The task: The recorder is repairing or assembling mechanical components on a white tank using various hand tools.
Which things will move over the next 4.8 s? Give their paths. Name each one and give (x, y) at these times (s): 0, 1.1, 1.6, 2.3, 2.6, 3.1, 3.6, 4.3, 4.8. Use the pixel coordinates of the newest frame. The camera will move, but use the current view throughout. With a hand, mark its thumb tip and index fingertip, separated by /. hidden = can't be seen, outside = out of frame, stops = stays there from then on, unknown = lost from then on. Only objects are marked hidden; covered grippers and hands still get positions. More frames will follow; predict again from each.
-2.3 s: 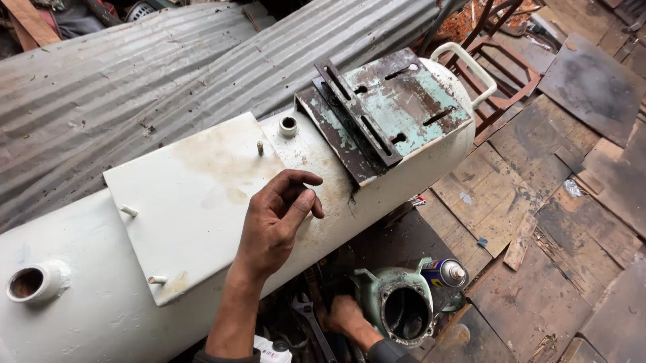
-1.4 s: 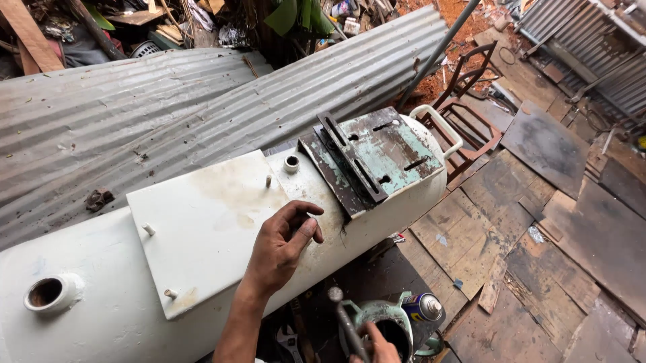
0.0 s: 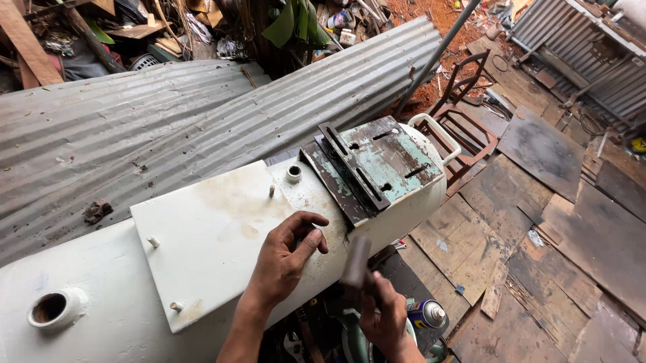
metal hammer: (361, 274) (376, 253) (349, 276) (371, 252) (393, 231) (359, 261) (348, 277) (437, 248) (385, 254)
right hand: (368, 291)/(378, 276) (369, 269)/(382, 250) (358, 284)/(367, 268) (367, 273)/(379, 255) (381, 252)/(392, 237) (363, 277)/(369, 259) (357, 277)/(366, 264) (417, 264)/(415, 260) (383, 273)/(394, 259)

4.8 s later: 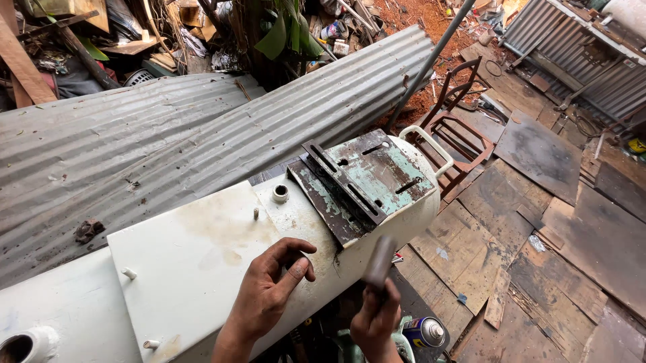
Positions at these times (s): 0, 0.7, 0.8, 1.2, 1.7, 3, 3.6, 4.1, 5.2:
metal hammer: (378, 274) (363, 272) (371, 256) (366, 262) (346, 319) (377, 257) (368, 271) (375, 258) (368, 265)
right hand: (376, 294)/(388, 279) (366, 289)/(372, 273) (365, 283)/(371, 267) (358, 286)/(366, 273) (353, 295)/(367, 284) (363, 279)/(368, 271) (356, 269)/(367, 262) (364, 279)/(369, 270) (364, 280)/(367, 270)

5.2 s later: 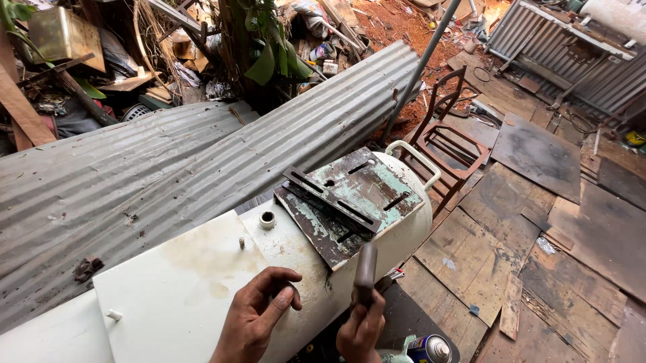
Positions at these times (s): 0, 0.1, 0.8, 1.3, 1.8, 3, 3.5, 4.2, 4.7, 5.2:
metal hammer: (365, 282) (359, 322) (363, 298) (376, 260) (390, 311) (380, 254) (389, 275) (375, 288) (387, 266) (370, 257)
right hand: (362, 298)/(365, 288) (364, 295)/(367, 284) (362, 287)/(364, 275) (373, 282)/(376, 273) (382, 301)/(384, 290) (374, 282)/(377, 272) (386, 286)/(392, 274) (377, 288)/(382, 274) (385, 277)/(387, 267) (376, 277)/(379, 266)

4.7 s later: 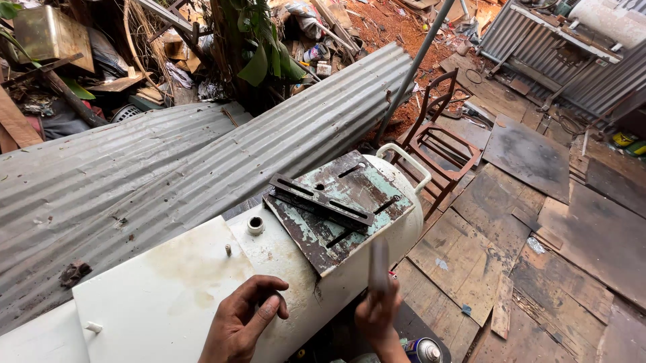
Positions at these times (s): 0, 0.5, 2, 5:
metal hammer: (378, 274) (361, 265) (366, 297) hidden
left hand: (276, 301)/(283, 291) (275, 301)/(283, 290) (276, 305)/(284, 295) (375, 223)/(349, 206)
right hand: (376, 286)/(378, 275) (368, 286)/(370, 275) (362, 287)/(370, 280) unknown

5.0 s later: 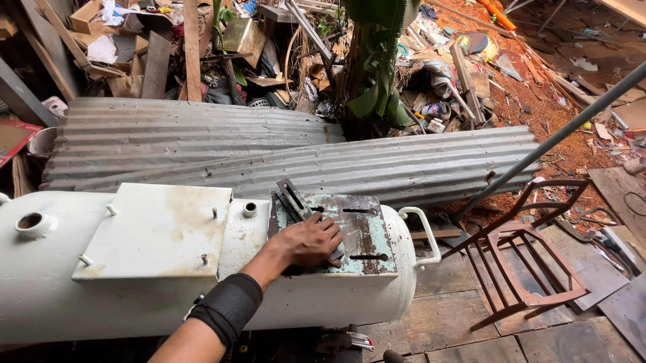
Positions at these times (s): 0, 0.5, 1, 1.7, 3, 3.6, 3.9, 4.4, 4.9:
silver adjustable wrench: hidden hidden outside outside hidden (257, 250) (268, 233) (264, 230) (265, 223)
left hand: (340, 266)/(331, 238) (322, 266)/(326, 231) (144, 249)/(133, 224) (151, 255)/(160, 228) (163, 260)/(169, 232) (269, 258)/(254, 258) (270, 252)/(270, 247) (265, 245)/(270, 214) (266, 244)/(266, 237)

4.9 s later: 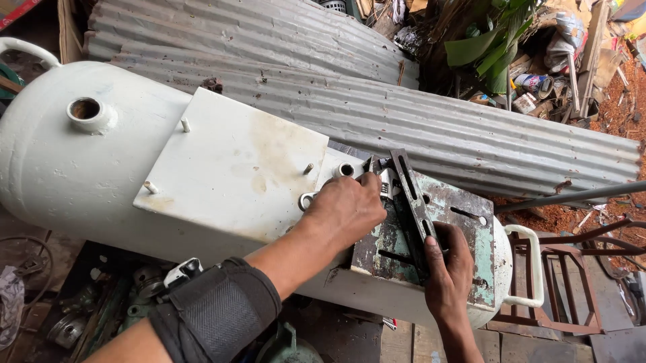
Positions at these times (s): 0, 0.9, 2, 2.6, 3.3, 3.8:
silver adjustable wrench: (361, 189) (377, 221) (366, 164) (362, 168) (361, 158) (362, 156)
left hand: (351, 212)/(352, 202) (368, 257)/(372, 205) (334, 172)/(345, 168) (342, 177)/(350, 172) (347, 170)/(353, 166) (345, 165)/(350, 161)

